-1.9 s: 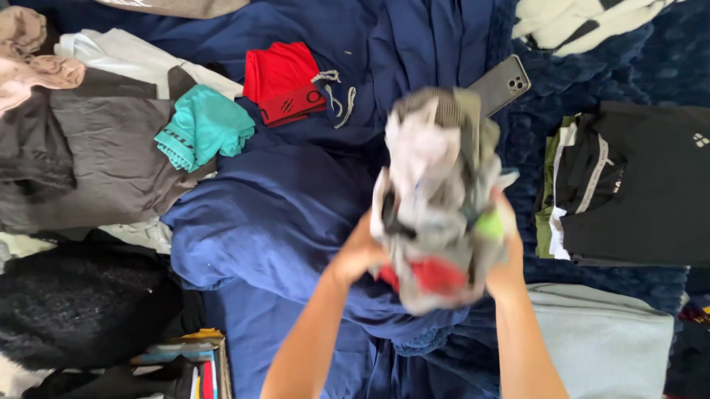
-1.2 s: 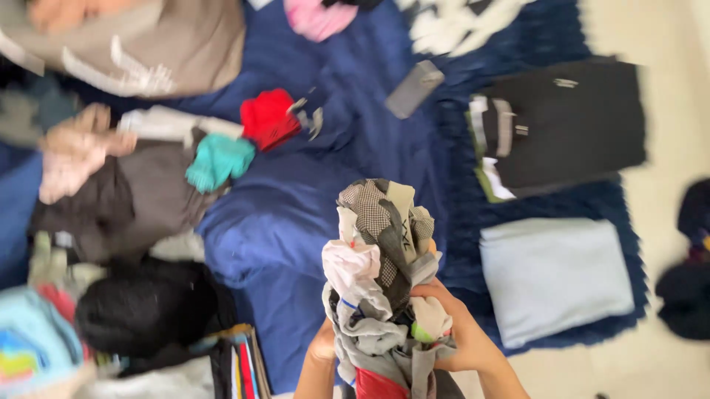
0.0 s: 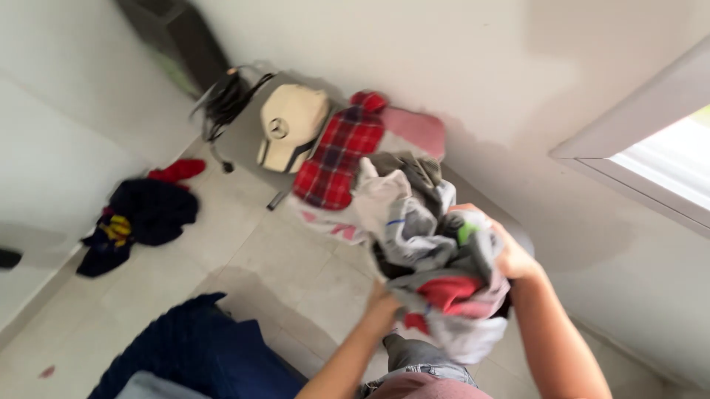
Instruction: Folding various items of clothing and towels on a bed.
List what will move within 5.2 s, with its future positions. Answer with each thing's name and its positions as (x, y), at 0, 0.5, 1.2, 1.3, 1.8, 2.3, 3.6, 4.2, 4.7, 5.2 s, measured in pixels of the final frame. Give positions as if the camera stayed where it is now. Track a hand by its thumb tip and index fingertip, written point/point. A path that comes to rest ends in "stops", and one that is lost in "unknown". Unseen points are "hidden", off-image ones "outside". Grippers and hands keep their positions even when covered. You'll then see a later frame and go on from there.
bundle of mixed socks: (433, 255) (465, 199) (401, 184) (401, 184) hidden hidden hidden hidden hidden hidden
left hand: (405, 296)/(408, 268) (461, 230)/(435, 199) (382, 224)/(372, 214) (352, 239)/(347, 234) outside outside outside unknown
right hand: (475, 269)/(448, 215) (503, 205)/(517, 184) (472, 171)/(468, 146) (441, 167)/(435, 144) (261, 346)/(246, 342) outside outside unknown

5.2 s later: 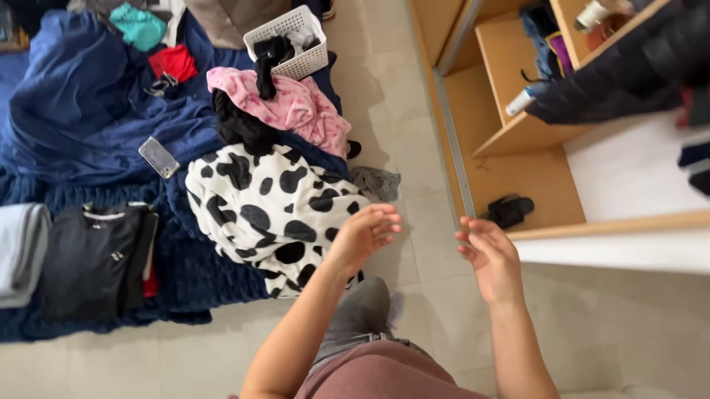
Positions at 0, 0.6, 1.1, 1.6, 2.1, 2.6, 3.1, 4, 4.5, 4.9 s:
grey ribbed tank top: (376, 183) (376, 183) (376, 183) (376, 183) (332, 162) (295, 145) (253, 161) (100, 315) outside outside
left hand: (380, 213)/(391, 210) (333, 114)/(339, 111) (296, 131)/(299, 130) (306, 151)/(308, 153) (316, 152)/(317, 151) (293, 144)/(290, 135) (257, 200)/(245, 190) outside outside outside
right hand: (476, 236)/(474, 224) (401, 102)/(396, 97) (320, 125)/(315, 124) (318, 158)/(314, 156) (309, 143)/(307, 141) (309, 120)/(311, 114) (252, 112)/(240, 106) outside outside outside

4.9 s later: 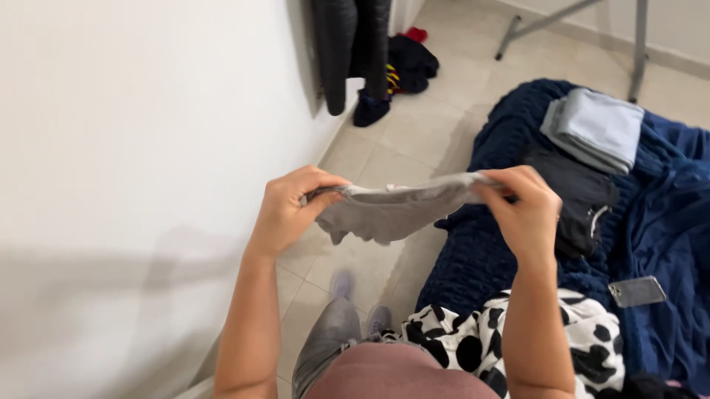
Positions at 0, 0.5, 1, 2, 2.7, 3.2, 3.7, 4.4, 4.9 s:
grey ribbed tank top: (397, 208) (416, 189) (419, 180) (473, 97) (594, 37) outside outside outside outside
left hand: (339, 189)/(340, 178) (367, 151)/(367, 137) (383, 131)/(382, 117) (435, 24)/(437, 22) outside outside outside outside outside
right hand: (487, 181)/(492, 168) (513, 163)/(517, 153) (512, 147)/(521, 136) (542, 87)/(541, 88) (700, 55)/(687, 39) outside outside outside outside

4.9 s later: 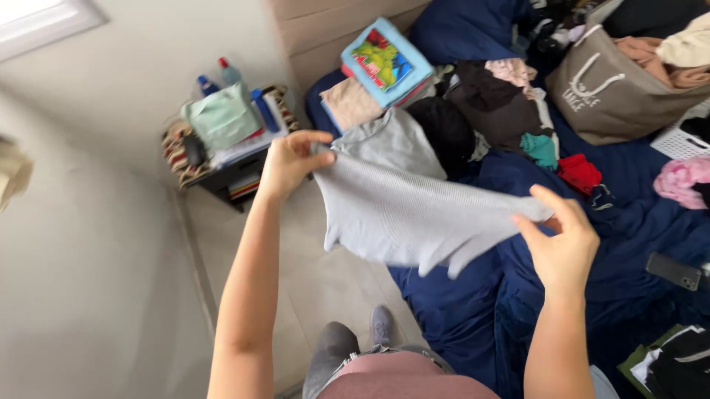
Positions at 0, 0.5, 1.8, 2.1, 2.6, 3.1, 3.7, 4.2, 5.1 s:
grey ribbed tank top: (416, 216) (407, 66) (403, 160) (414, 147) (422, 162) (415, 174) (427, 176) (420, 163) (466, 137)
left hand: (331, 161)/(328, 142) (322, 37)/(329, 20) (365, 125)/(359, 125) (374, 114)/(396, 105) (394, 159)/(414, 146) (404, 162)/(398, 159) (403, 158)/(408, 148) (404, 147)/(418, 148) (423, 99)/(422, 92)
right hand: (514, 218)/(532, 189) (495, 131)/(500, 114) (424, 210)/(428, 213) (440, 191)/(460, 182) (412, 162)/(444, 146) (421, 188)/(434, 188) (450, 212)/(461, 211) (408, 165)/(412, 165) (513, 190)/(504, 187)

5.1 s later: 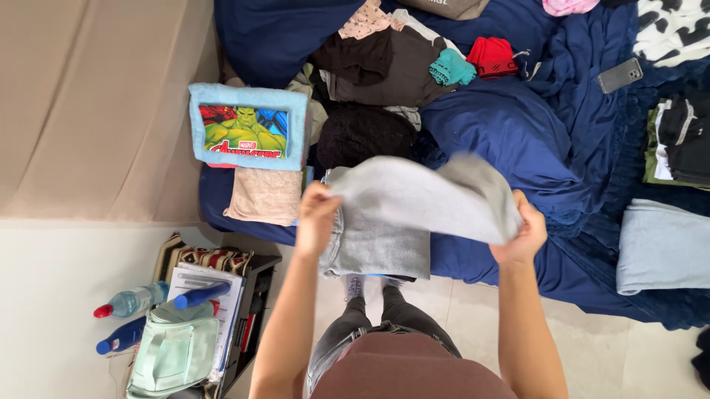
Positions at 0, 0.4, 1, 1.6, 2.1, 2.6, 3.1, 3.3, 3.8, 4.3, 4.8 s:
grey ribbed tank top: (427, 199) (381, 220) (381, 221) (384, 232) (401, 235) (425, 237) (452, 208) (477, 231) outside outside outside
left hand: (342, 200)/(334, 197) (324, 241)/(325, 239) (322, 244)/(315, 231) (313, 227)/(330, 227) (345, 231)/(353, 220) (371, 218)/(376, 188) (358, 163)/(381, 146) (361, 133)/(388, 119) unknown
right hand: (526, 207)/(515, 212) (428, 250)/(425, 247) (437, 224)/(434, 223) (446, 242)/(435, 239) (473, 241)/(460, 226) (499, 227)/(491, 212) (582, 208)/(604, 174) (672, 233)/(691, 213) outside outside outside

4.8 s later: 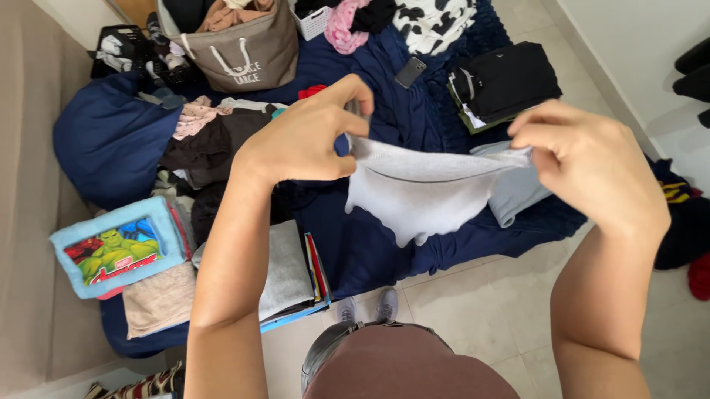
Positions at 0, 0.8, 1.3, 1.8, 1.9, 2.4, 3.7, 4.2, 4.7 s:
grey ribbed tank top: (427, 188) (390, 124) (409, 117) (502, 92) (469, 95) (402, 233) (361, 251) (371, 234) (383, 262)
left hand: (348, 162)/(359, 146) (353, 87)/(347, 73) (373, 96)/(363, 84) (456, 52)/(443, 36) (416, 94)/(408, 80) (356, 232)/(350, 234) (303, 241)/(306, 241) (323, 252)/(323, 241) (346, 290)/(338, 301)
right hand: (537, 146)/(525, 145) (467, 76)/(469, 64) (468, 91)/(465, 80) (581, 126)/(584, 103) (516, 158)/(519, 134) (381, 190)/(374, 192) (435, 266)/(438, 265) (427, 250)/(433, 251) (445, 300)/(440, 302)

